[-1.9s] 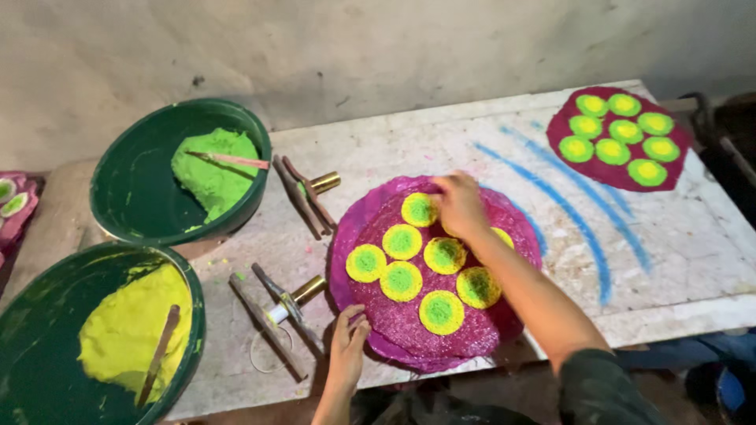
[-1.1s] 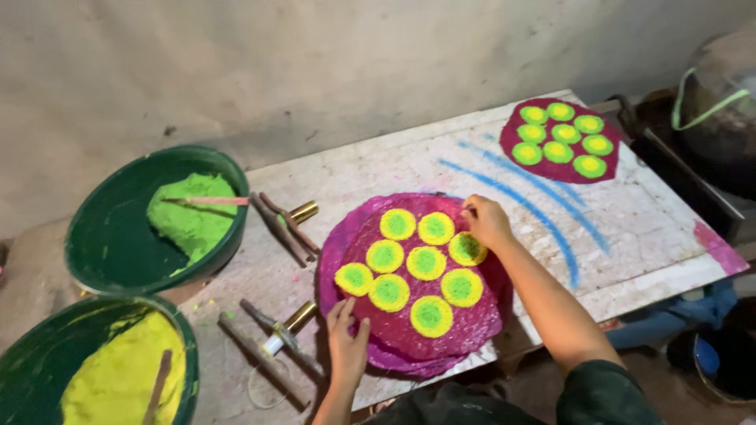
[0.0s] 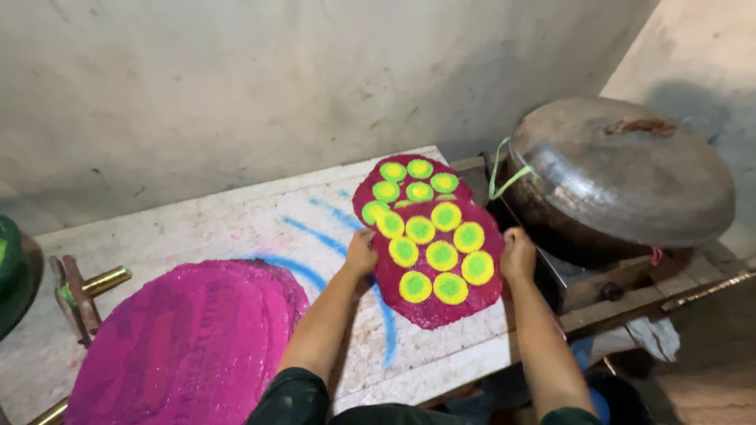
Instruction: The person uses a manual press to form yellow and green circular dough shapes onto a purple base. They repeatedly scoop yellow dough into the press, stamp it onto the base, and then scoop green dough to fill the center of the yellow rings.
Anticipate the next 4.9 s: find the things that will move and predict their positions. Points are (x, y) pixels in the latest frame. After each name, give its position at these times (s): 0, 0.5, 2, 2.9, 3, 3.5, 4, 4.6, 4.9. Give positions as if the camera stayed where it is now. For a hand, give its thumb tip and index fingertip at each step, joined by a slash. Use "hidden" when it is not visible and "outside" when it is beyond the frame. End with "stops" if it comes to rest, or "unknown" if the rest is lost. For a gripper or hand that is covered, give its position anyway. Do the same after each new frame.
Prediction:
maroon mat with yellow-rimmed dough rounds: (437, 260) (457, 263) (427, 259) stops
wooden dough press with brass barrel: (50, 416) (50, 416) (103, 399) (388, 334) (396, 327) (403, 298) (335, 290) (188, 371) (162, 378)
thin pale ring mold: hidden hidden outside (162, 389) (162, 389) (162, 389) (197, 372) (124, 408) (124, 408)
left hand: (379, 244)/(378, 224) (230, 342)/(219, 324) outside (266, 328)/(282, 305) (270, 317)/(281, 302) (288, 302)/(291, 293) (174, 378)/(166, 379) (5, 389)/(40, 374) outside/(11, 402)
right hand: (507, 233)/(507, 232) (439, 305)/(437, 297) outside (353, 404)/(359, 367) (365, 394)/(368, 363) (379, 358)/(380, 334) (320, 353)/(312, 338) (210, 346)/(245, 380) (177, 364)/(217, 372)

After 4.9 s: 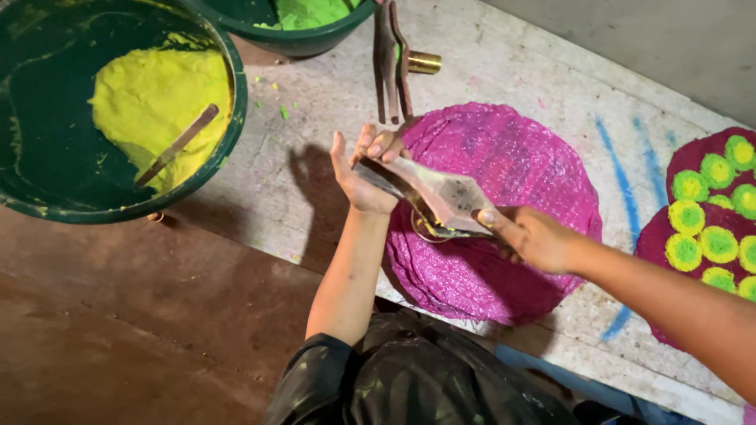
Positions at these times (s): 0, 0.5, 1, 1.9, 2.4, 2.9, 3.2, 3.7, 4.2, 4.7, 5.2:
wooden dough press with brass barrel: (443, 207) (454, 193) (447, 207) (608, 249) (571, 400) (348, 280) (197, 187) outside (19, 113) outside outside
thin pale ring mold: (432, 223) (432, 223) (432, 223) (483, 174) (472, 173) stops
wooden spatula with yellow dough: (177, 144) (177, 144) (177, 144) (177, 144) (177, 144) (177, 144) (177, 144) (177, 144) (159, 156) (143, 166) (142, 167)
left hand: (335, 135)/(363, 149) (365, 131)/(384, 145) (364, 146)/(383, 153) (519, 233)/(531, 148) (536, 406)/(550, 378) (311, 288)/(321, 262) (207, 234)/(233, 218) (47, 138)/(8, 104) (49, 125)/outside outside outside
right hand: (489, 216)/(490, 239) (495, 209)/(498, 210) (493, 219)/(501, 245) (616, 306)/(580, 288) outside/(647, 388) (546, 336)/(541, 307) (289, 117)/(245, 90) (49, 101)/(5, 59) (40, 144)/outside (166, 159)/(148, 153) (156, 173)/(163, 174)

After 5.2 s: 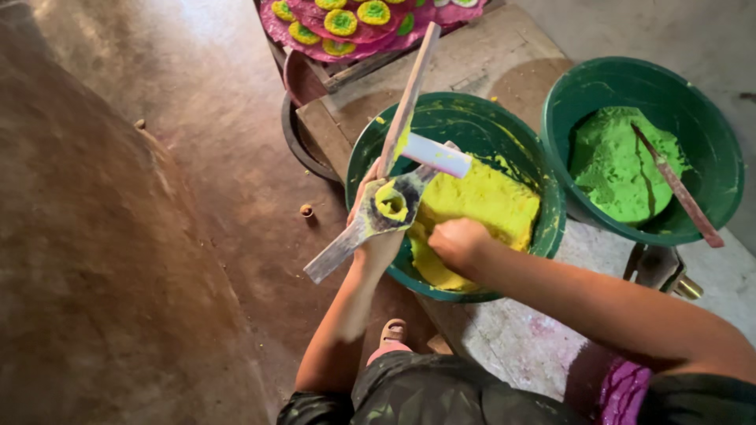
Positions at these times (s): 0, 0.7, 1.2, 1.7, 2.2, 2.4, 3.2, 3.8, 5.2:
wooden dough press with brass barrel: (393, 191) (423, 186) (477, 232) (450, 167) (457, 187) (475, 214) (457, 228) (436, 160) outside
wooden spatula with yellow dough: (431, 236) (525, 242) (510, 253) (498, 256) (517, 245) (531, 234) (484, 249) (479, 247) (561, 268)
left hand: (411, 195)/(391, 174) (439, 201)/(426, 172) (487, 256)/(493, 216) (453, 194)/(456, 159) (455, 202)/(451, 147) (478, 231)/(483, 184) (465, 245)/(475, 203) (445, 194)/(424, 139) outside
right hand: (445, 251)/(447, 254) (578, 273)/(549, 256) (522, 270)/(520, 262) (506, 274)/(498, 237) (538, 269)/(522, 248) (533, 239)/(526, 238) (503, 258)/(505, 253) (493, 260)/(483, 238) outside

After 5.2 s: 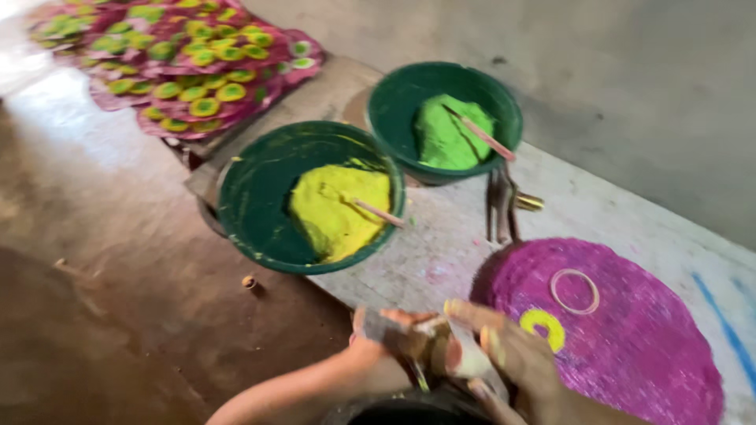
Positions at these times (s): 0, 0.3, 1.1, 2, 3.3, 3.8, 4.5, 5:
wooden dough press with brass barrel: (443, 352) (485, 334) outside outside (574, 375) (595, 351) (556, 324) (563, 308)
stack of round purple mats: (605, 333) (605, 333) (568, 335) (560, 344) (581, 328) stops
left hand: (428, 368)/(438, 321) (459, 329)/(471, 303) (471, 285)/(467, 271) (469, 290)/(471, 279) (527, 242)/(568, 258) (532, 252)/(555, 246) (500, 231)/(513, 234) (519, 220)/(530, 228)
right hand: (470, 379)/(486, 332) outside/(489, 356) outside outside outside (673, 410)/(628, 417) (603, 357)/(587, 415) (601, 349)/(586, 385)

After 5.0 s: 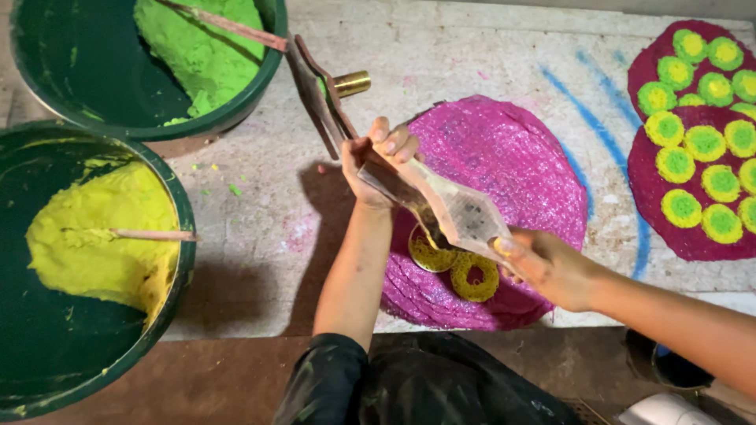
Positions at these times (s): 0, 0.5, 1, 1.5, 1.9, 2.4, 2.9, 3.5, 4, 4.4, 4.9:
wooden dough press with brass barrel: (449, 215) (517, 242) (607, 239) (502, 209) (434, 171) (442, 166) (431, 173) (524, 132) (622, 219) (629, 253) (593, 248)
thin pale ring mold: (433, 247) (433, 247) (438, 228) (414, 193) (414, 193) (414, 193) (414, 193) (416, 189) (452, 123) (409, 157) (403, 208)
stack of round purple mats: (478, 213) (478, 213) (478, 213) (478, 213) (478, 213) (478, 213) (478, 213) (478, 213) (478, 213) (482, 222) (498, 252)
left hand: (358, 140)/(374, 143) (424, 176)/(450, 162) (432, 264)/(431, 185) (386, 154)/(423, 108) (311, 101)/(340, 102) (344, 107)/(362, 111) (328, 108)/(349, 113) (414, 213)/(412, 143) (431, 122)/(409, 89) (385, 192)/(362, 165) (406, 238)/(410, 232)
right hand: (500, 239)/(501, 268) (583, 263)/(567, 293) (696, 305)/(588, 266) (575, 231)/(517, 250) (490, 170)/(495, 216) (486, 176)/(492, 202) (474, 179)/(481, 216) (589, 166)/(529, 174) (673, 284)/(595, 232) (672, 323)/(600, 279) (633, 313)/(571, 272)

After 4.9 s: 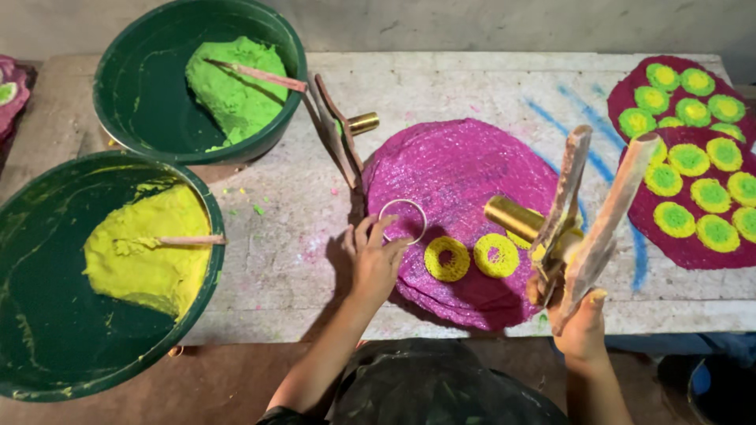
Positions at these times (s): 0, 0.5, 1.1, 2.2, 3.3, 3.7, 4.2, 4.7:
wooden dough press with brass barrel: (569, 246) (451, 237) (428, 208) (542, 194) (388, 348) (261, 362) (335, 278) (178, 326)
thin pale ring mold: (402, 222) (404, 224) (407, 227) (411, 227) (434, 175) stops
left hand: (405, 249)/(409, 244) (362, 170)/(407, 157) (324, 166)/(354, 175) (420, 251)/(390, 190) (346, 345)/(351, 337) (244, 379)/(253, 371) (357, 312)/(359, 305) (214, 316)/(163, 305)
right hand: (609, 299)/(554, 271) (505, 246)/(485, 280) (461, 206)/(475, 233) (603, 225)/(551, 239) (432, 382)/(440, 343) (454, 366)/(446, 342) (403, 238)/(360, 210) (283, 263)/(218, 260)

